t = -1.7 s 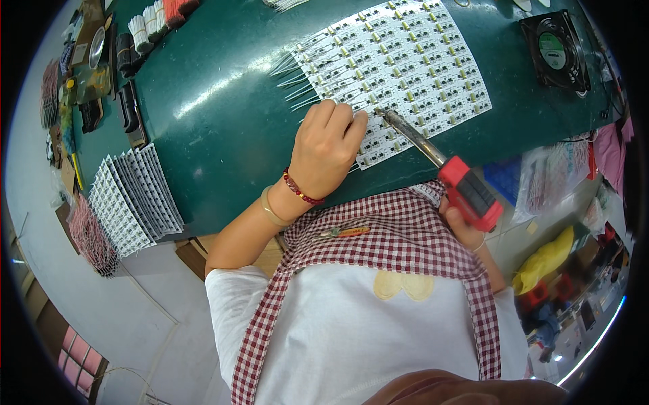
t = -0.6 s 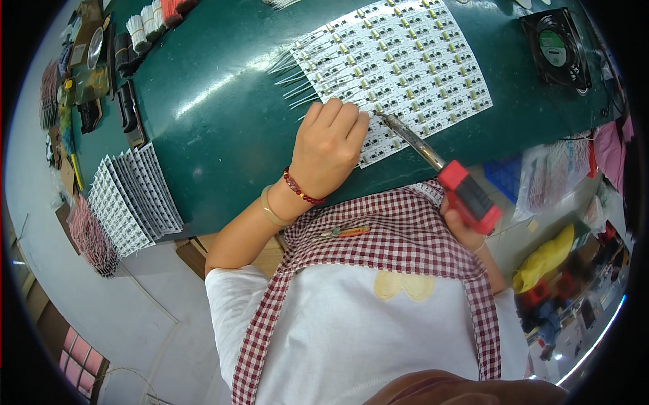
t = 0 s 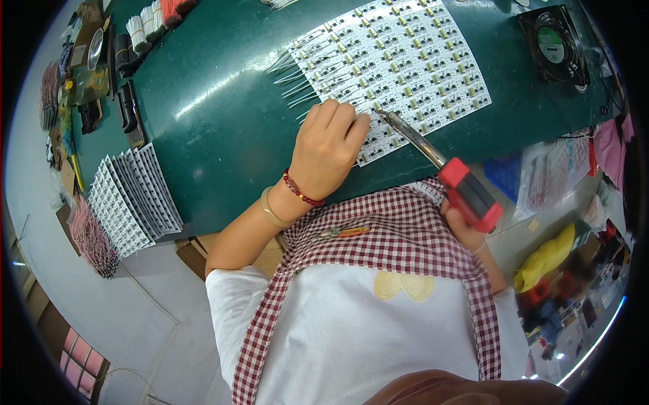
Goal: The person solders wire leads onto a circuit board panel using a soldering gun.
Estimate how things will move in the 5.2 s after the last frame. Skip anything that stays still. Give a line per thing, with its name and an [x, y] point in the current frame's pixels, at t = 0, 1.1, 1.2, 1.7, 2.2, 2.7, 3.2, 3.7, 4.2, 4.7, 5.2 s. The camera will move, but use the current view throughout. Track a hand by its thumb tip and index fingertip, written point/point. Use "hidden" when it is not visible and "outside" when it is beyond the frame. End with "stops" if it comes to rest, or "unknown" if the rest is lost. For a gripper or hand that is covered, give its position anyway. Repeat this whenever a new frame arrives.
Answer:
red soldering gun: [461, 185] [464, 186] [464, 187] [456, 189] [466, 191] [462, 193] [457, 194] [471, 191] [518, 116] [527, 108] [552, 127]
left hand: [353, 132]/[361, 119] [351, 126]/[365, 118] [353, 128]/[367, 121] [356, 129]/[368, 123] [355, 133]/[368, 125] [355, 137]/[373, 130] [357, 138]/[374, 129] [356, 139]/[373, 130] [356, 162]/[359, 158] outside outside
right hand: [442, 210]/[443, 197] [444, 212]/[444, 200] [443, 213]/[444, 201] [438, 212]/[438, 201] [445, 216]/[445, 207] [443, 216]/[442, 205] [441, 217]/[442, 206] [449, 215]/[448, 200] [514, 132]/[493, 111] [521, 126]/[498, 106] [548, 144]/[528, 121]

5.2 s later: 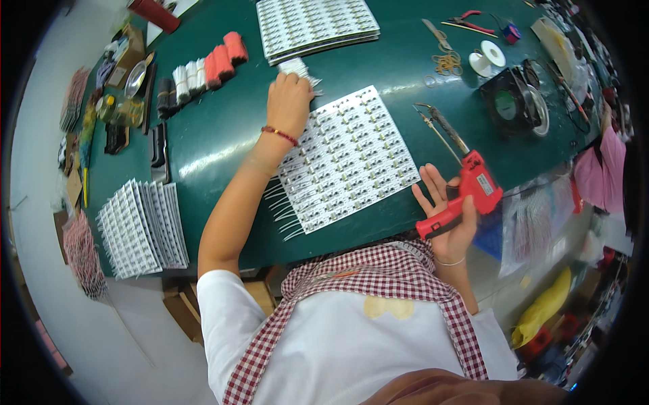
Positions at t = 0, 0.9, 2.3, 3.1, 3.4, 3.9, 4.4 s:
red soldering gun: [476, 181] [494, 190] hidden [443, 181] [432, 182] [403, 192] [408, 194]
small bunch of white wire leads: hidden [299, 78] [352, 196] [398, 220] [390, 213] stops
left hand: [313, 94]/[308, 92] [303, 94]/[311, 88] [349, 195]/[356, 197] [393, 219]/[400, 215] [385, 215]/[390, 212] [380, 215]/[383, 213] [378, 217]/[383, 212]
right hand: [472, 196]/[454, 182] [486, 204]/[470, 188] unknown

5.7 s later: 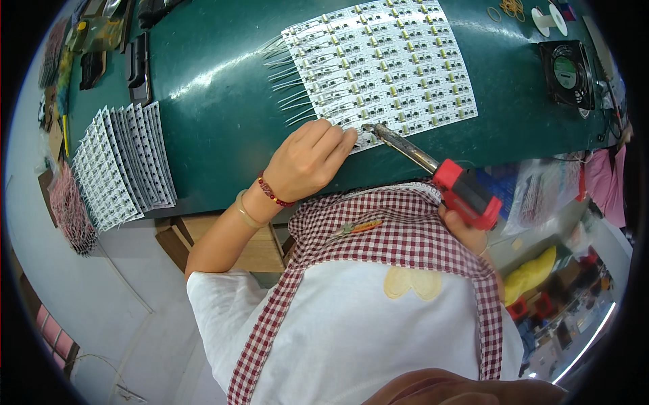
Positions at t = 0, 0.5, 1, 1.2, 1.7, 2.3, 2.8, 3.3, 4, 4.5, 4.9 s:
red soldering gun: [458, 186] [463, 190] [455, 193] [453, 193] [452, 195] [449, 196] [460, 196] [459, 192] [472, 198] [469, 194] [470, 194]
small bunch of white wire leads: [356, 140] [356, 139] hidden hidden hidden hidden hidden hidden [361, 154] [361, 152] [363, 161]
left hand: [337, 148]/[353, 131] [337, 146]/[354, 128] [339, 147]/[352, 132] [339, 147]/[354, 131] [338, 147]/[352, 132] [338, 146]/[352, 132] [340, 146]/[353, 132] [340, 146]/[352, 130] [338, 155]/[353, 140] [341, 160]/[355, 145] [346, 167]/[360, 153]
right hand: [443, 215]/[440, 198] [437, 218]/[440, 204] [437, 217]/[438, 204] [435, 218]/[436, 204] [434, 219]/[437, 207] [433, 220]/[437, 206] [436, 218]/[439, 202] [436, 216]/[439, 203] [453, 227]/[449, 210] [450, 220]/[444, 212] [450, 218]/[445, 213]

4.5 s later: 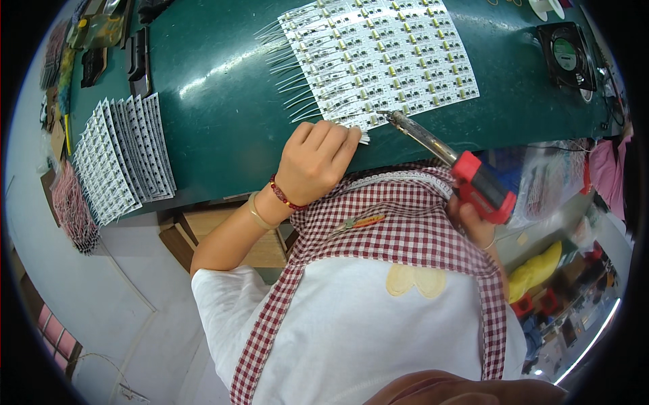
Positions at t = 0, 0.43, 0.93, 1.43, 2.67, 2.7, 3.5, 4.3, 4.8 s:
red soldering gun: [477, 180] [477, 180] [480, 180] [466, 181] [466, 186] [466, 186] [473, 192] [526, 93] [462, 41]
small bunch of white wire leads: [363, 138] [366, 146] [364, 152] [362, 131] [361, 128] [362, 127] [364, 134] [344, 21] [344, 6]
left hand: [343, 147]/[357, 130] [348, 153]/[362, 138] [344, 156]/[362, 143] [345, 137]/[354, 124] [340, 130]/[357, 122] [341, 130]/[356, 122] [344, 137]/[356, 127] [321, 33]/[340, 19] [327, 16]/[337, 7]
right hand: [458, 208]/[452, 201] [458, 206]/[453, 202] [462, 206]/[456, 199] [448, 207]/[447, 194] [445, 210]/[445, 198] [446, 210]/[446, 198] [446, 215]/[449, 199] [513, 117]/[493, 94] [446, 66]/[449, 72]

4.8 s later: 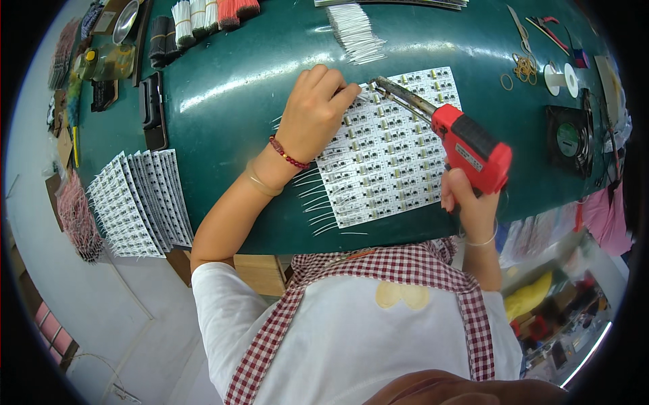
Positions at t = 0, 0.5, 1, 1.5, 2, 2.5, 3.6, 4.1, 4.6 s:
red soldering gun: [467, 144] [471, 154] [470, 160] [462, 162] [471, 163] [471, 163] [475, 174] [467, 175] [476, 183]
small bunch of white wire leads: [361, 90] [360, 94] [363, 99] [363, 101] [362, 102] [363, 104] [364, 109] [369, 113] [368, 113]
left hand: [344, 99]/[353, 92] [339, 102]/[357, 93] [345, 111]/[359, 98] [344, 111]/[360, 99] [347, 114]/[354, 103] [349, 114]/[354, 104] [350, 119]/[357, 108] [354, 123]/[359, 114] [353, 123]/[359, 113]
right hand: [445, 171]/[447, 172] [444, 184]/[449, 173] [449, 190]/[450, 182] [439, 192]/[447, 177] [451, 190]/[452, 173] [447, 192]/[451, 179] [449, 202]/[451, 198] [443, 205]/[448, 195] [453, 210]/[452, 204]

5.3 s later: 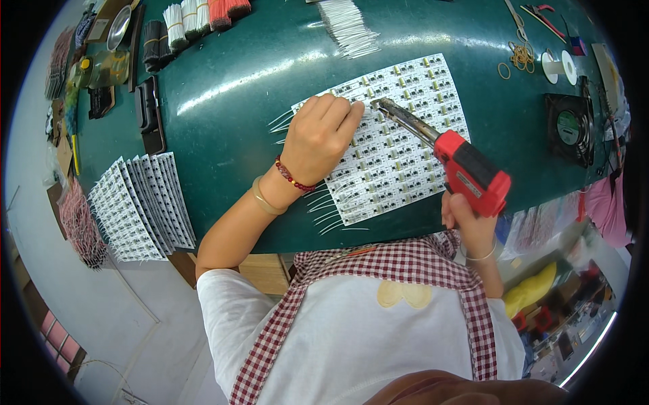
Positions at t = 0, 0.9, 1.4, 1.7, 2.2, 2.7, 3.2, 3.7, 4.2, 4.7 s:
red soldering gun: [467, 167] [469, 169] [473, 172] [465, 171] [477, 173] [483, 176] [473, 177] [467, 178] [471, 183] [468, 187]
small bunch of white wire leads: [364, 109] [367, 113] [365, 114] [366, 113] [366, 112] [367, 118] [372, 118] [372, 119] [369, 120] [371, 125]
left hand: [344, 119]/[361, 106] [347, 123]/[361, 111] [348, 122]/[361, 110] [348, 121]/[363, 109] [351, 122]/[359, 110] [345, 129]/[359, 115] [350, 128]/[368, 115] [349, 128]/[367, 115] [348, 128]/[366, 116] [352, 133]/[368, 122]
right hand: [446, 195]/[447, 189] [448, 198]/[449, 190] [449, 200]/[451, 192] [443, 202]/[446, 190] [456, 200]/[452, 198] [464, 203]/[459, 180] [451, 204]/[451, 198] [445, 207]/[449, 198] [449, 209]/[449, 209] [445, 215]/[447, 210]

